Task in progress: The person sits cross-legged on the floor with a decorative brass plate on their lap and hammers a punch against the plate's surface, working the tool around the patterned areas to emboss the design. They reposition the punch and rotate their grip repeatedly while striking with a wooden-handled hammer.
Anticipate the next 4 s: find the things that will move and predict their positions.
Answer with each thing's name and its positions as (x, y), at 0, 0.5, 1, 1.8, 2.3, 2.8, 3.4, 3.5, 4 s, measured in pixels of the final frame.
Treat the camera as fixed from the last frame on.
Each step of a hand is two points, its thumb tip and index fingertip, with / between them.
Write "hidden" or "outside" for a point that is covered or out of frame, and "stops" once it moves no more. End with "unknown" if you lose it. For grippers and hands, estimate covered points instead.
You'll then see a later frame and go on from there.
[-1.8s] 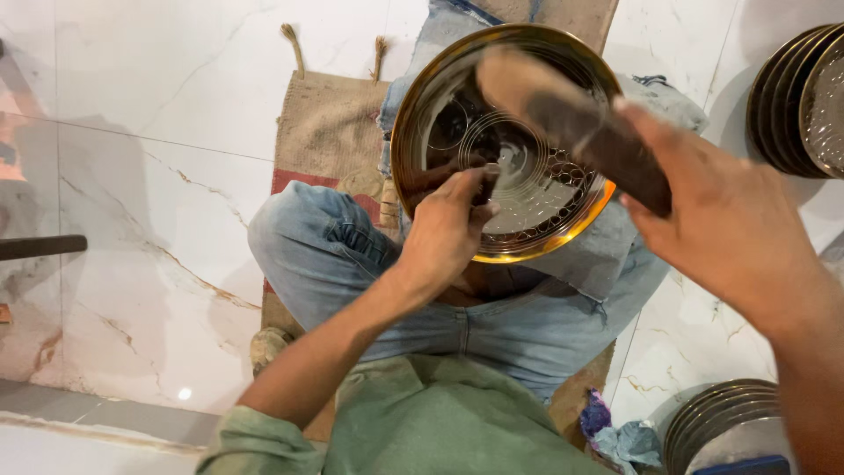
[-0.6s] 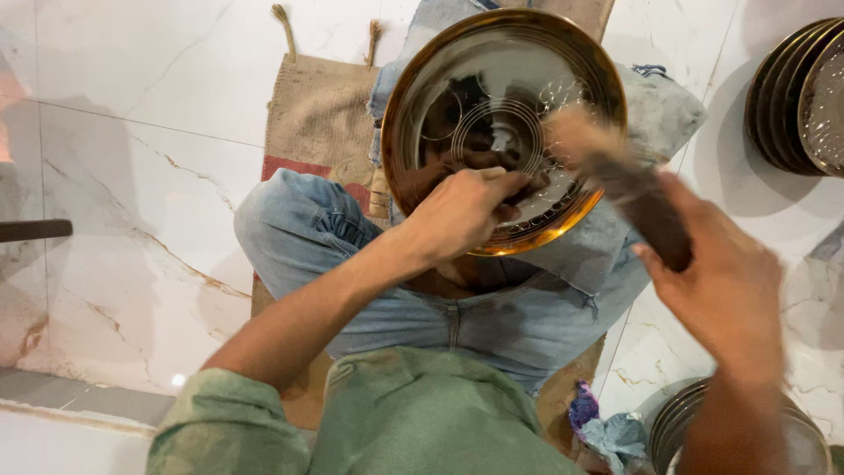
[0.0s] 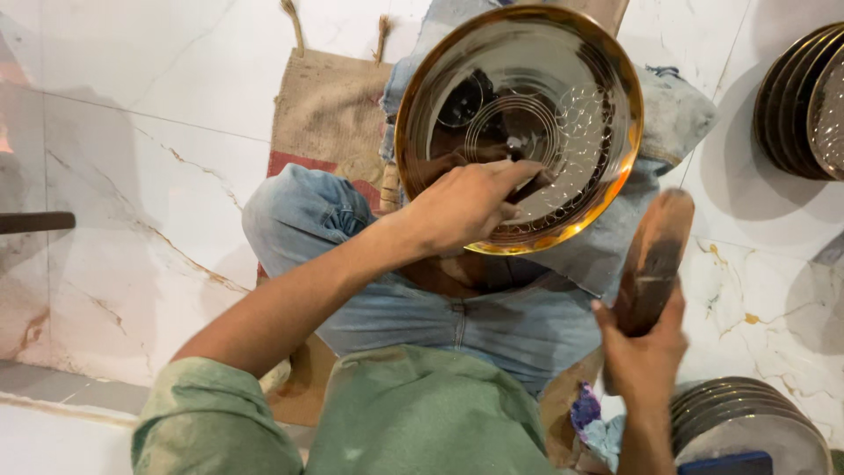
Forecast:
long wooden mallet stick: (646, 288) (628, 165) (682, 102) (610, 196) (603, 133) (553, 131) (529, 103) (538, 123) (619, 177)
small metal punch: (530, 186) (494, 163) (493, 170) (386, 173) (435, 164) (435, 162) (431, 173) (439, 169) (505, 170)
left hand: (509, 212)/(543, 164) (504, 186)/(499, 148) (507, 189)/(496, 156) (419, 179)/(399, 160) (454, 172)/(433, 151) (450, 175)/(438, 158) (454, 175)/(437, 170) (460, 176)/(444, 169) (495, 188)/(508, 166)
right hand: (599, 305)/(676, 270) (648, 208)/(632, 120) (622, 165)/(672, 81) (568, 220)/(633, 173) (587, 156)/(623, 75) (605, 168)/(542, 99) (558, 134)/(525, 42) (563, 149)/(513, 60) (608, 213)/(640, 140)

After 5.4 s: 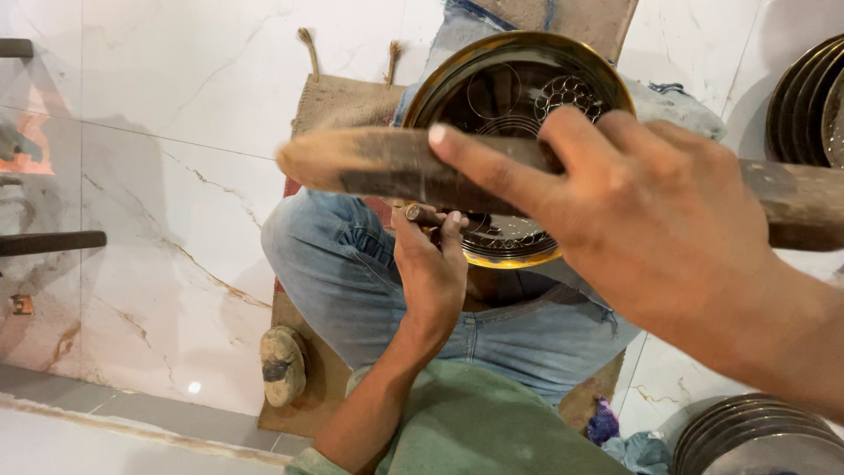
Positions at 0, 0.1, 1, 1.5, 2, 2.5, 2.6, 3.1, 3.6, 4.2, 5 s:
round brass plate with embossed pattern: (517, 129) (517, 129) (517, 129) (517, 129) (520, 148) (530, 129) stops
long wooden mallet stick: (527, 178) (480, 155) (628, 182) (662, 236) (618, 231) (753, 221) (779, 274) (667, 168) (694, 211) (661, 325) (655, 314)
small metal punch: (427, 216) (426, 217) (481, 201) (536, 206) (428, 165) (488, 183) (487, 183) (493, 184) (557, 184) (573, 230) (572, 221)
left hand: (456, 217)/(434, 211) (454, 215)/(435, 213) (493, 210)/(481, 197) (522, 230)/(532, 207) (469, 170)/(453, 151) (516, 198)/(500, 170) (518, 195)/(498, 166) (520, 185)/(499, 162) (548, 213)/(568, 183) (544, 241)/(575, 233) (544, 231)/(589, 220)
right hand: (559, 185)/(455, 135) (538, 181)/(454, 104) (655, 210)/(593, 122) (641, 285)/(662, 214) (571, 251)/(656, 206) (655, 236)/(767, 214) (679, 236)/(766, 219) (668, 180)/(595, 98) (665, 251)/(721, 197) (618, 314)/(671, 311) (596, 315)/(662, 297)

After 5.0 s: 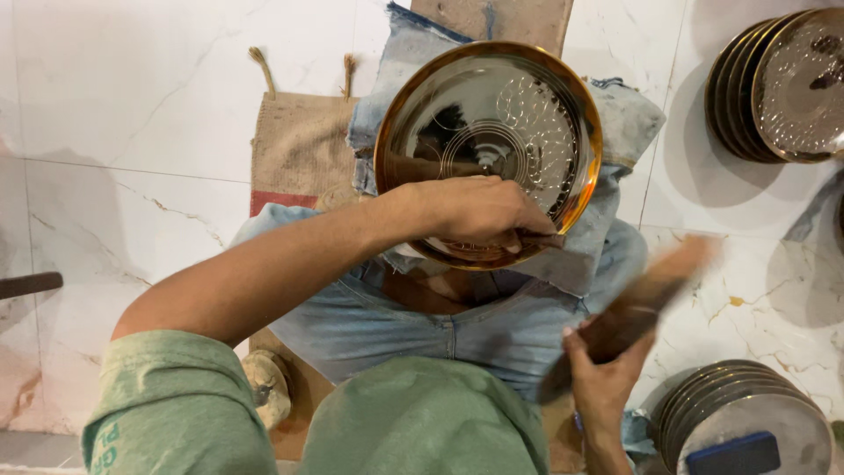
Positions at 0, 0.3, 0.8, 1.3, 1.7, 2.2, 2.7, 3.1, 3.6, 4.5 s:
long wooden mallet stick: (628, 321) (616, 280) (725, 261) (602, 170) (673, 206) (617, 317) (646, 293) (671, 208) (641, 149) (694, 253)
small metal punch: (541, 240) (530, 219) (459, 200) (470, 193) (520, 198) (550, 213) (540, 219) (506, 192) (451, 198) (537, 201)
left hand: (515, 252)/(556, 238) (510, 237)/(546, 208) (486, 210)/(465, 181) (486, 208)/(474, 182) (515, 221)/(533, 188) (521, 231)/(560, 204) (515, 230)/(552, 211) (498, 215)/(520, 180) (475, 198)/(457, 186) (519, 221)/(551, 193)
right hand: (573, 327)/(632, 304) (603, 320)/(642, 257) (629, 242)/(726, 205) (595, 205)/(596, 92) (639, 245)/(697, 193) (572, 329)/(639, 298) (581, 304)/(645, 269) (622, 264)/(665, 189) (596, 232)/(668, 152) (626, 261)/(718, 224)

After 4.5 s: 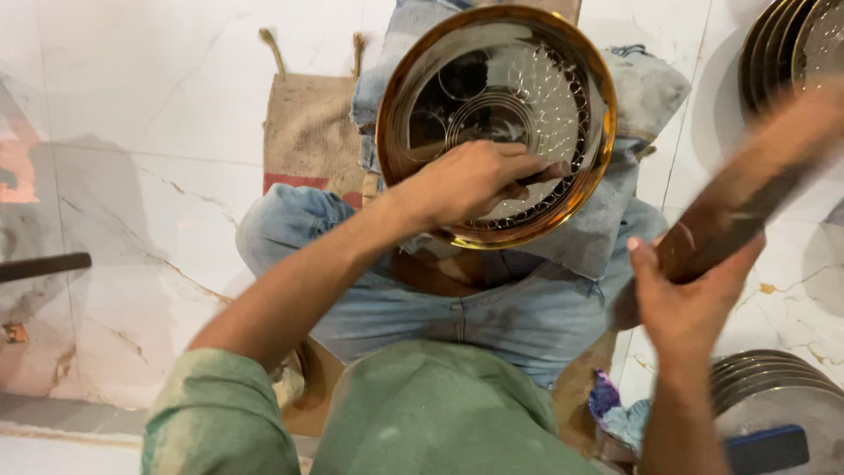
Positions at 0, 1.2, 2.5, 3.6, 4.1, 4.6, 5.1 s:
long wooden mallet stick: (712, 224) (703, 135) (658, 259) (666, 83) (669, 144) (636, 136) (623, 130)
small metal punch: (542, 173) (498, 150) (538, 155) (461, 141) (497, 139) (482, 135) (476, 137)
left hand: (523, 195)/(557, 164) (500, 179)/(510, 141) (520, 184)/(556, 147) (479, 160)/(463, 126) (487, 164)/(506, 129) (487, 160)/(489, 125) (488, 162)/(485, 125)
right hand: (636, 234)/(740, 193) (661, 216)/(690, 136) (611, 276)/(689, 237) (608, 136)/(685, 8) (634, 201)/(688, 92) (627, 205)/(641, 95) (662, 210)/(618, 111)

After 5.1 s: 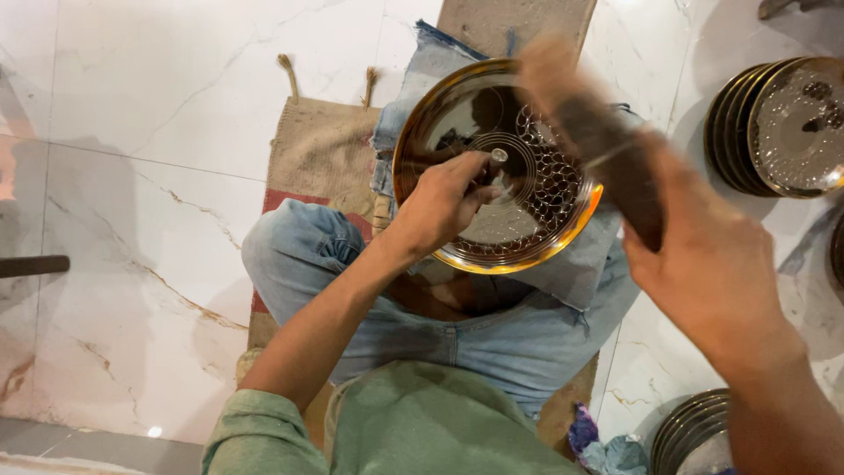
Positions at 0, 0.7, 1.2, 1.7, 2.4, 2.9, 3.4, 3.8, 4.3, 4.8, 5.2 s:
long wooden mallet stick: (622, 169) (599, 227) (675, 289) (636, 293) (642, 288) (689, 270) (596, 210) (607, 203) (668, 323) (661, 325) (655, 273)
small metal punch: (489, 169) (431, 168) (438, 183) (443, 192) (502, 180) (527, 201) (456, 200) (482, 189) (536, 191) (541, 219) (530, 203)
left hand: (499, 191)/(498, 159) (459, 167)/(448, 157) (466, 183)/(449, 168) (474, 192)/(458, 178) (510, 209)/(514, 168) (508, 224)/(541, 193) (480, 205)/(458, 197) (493, 209)/(483, 194) (521, 215)/(554, 169) (513, 233)/(555, 212) (502, 219)/(540, 194)
right hand: (657, 240)/(620, 152) (549, 256)/(624, 195) (616, 284)/(672, 275) (582, 295)/(610, 287) (586, 302)/(652, 283) (623, 283)/(711, 234) (633, 230)/(548, 156) (631, 248)/(594, 154) (597, 308)/(672, 298) (583, 315)/(657, 298) (593, 294)/(650, 244)

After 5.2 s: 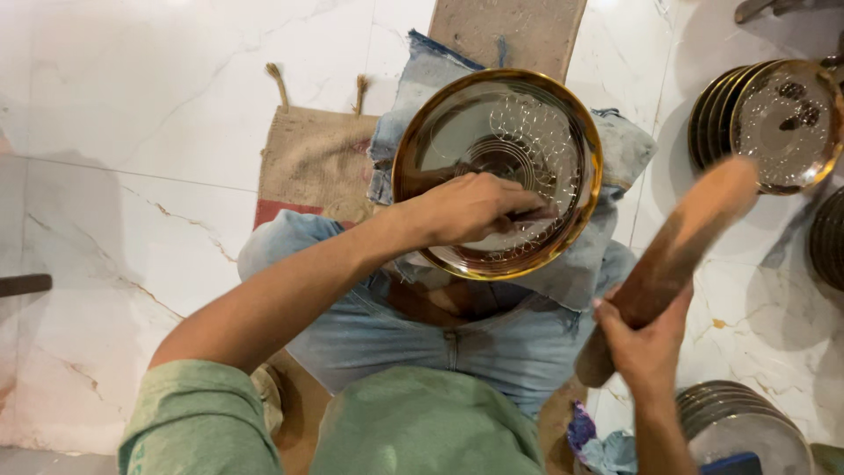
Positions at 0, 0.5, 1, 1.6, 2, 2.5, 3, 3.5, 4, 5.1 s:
long wooden mallet stick: (655, 280) (604, 197) (618, 201) (630, 221) (639, 188) (649, 255) (625, 301) (643, 291) (648, 230) (609, 186)
small metal punch: (533, 214) (465, 203) (451, 209) (461, 223) (483, 201) (535, 215) (530, 201) (536, 225) (505, 206) (475, 210)
left hand: (506, 230)/(543, 205) (482, 213)/(467, 198) (481, 210)/(460, 208) (485, 212)/(468, 200) (500, 215)/(486, 200) (526, 237)/(553, 209) (526, 231)/(545, 200) (523, 244)/(549, 219) (501, 231)/(511, 198) (494, 224)/(478, 203)
right hand: (595, 301)/(650, 251) (628, 253)/(562, 155) (649, 224)/(574, 161) (630, 233)/(548, 163) (655, 231)/(655, 140) (649, 291)/(671, 224) (600, 325)/(654, 273) (599, 316)/(638, 282) (631, 270)/(671, 187) (622, 233)/(591, 111)

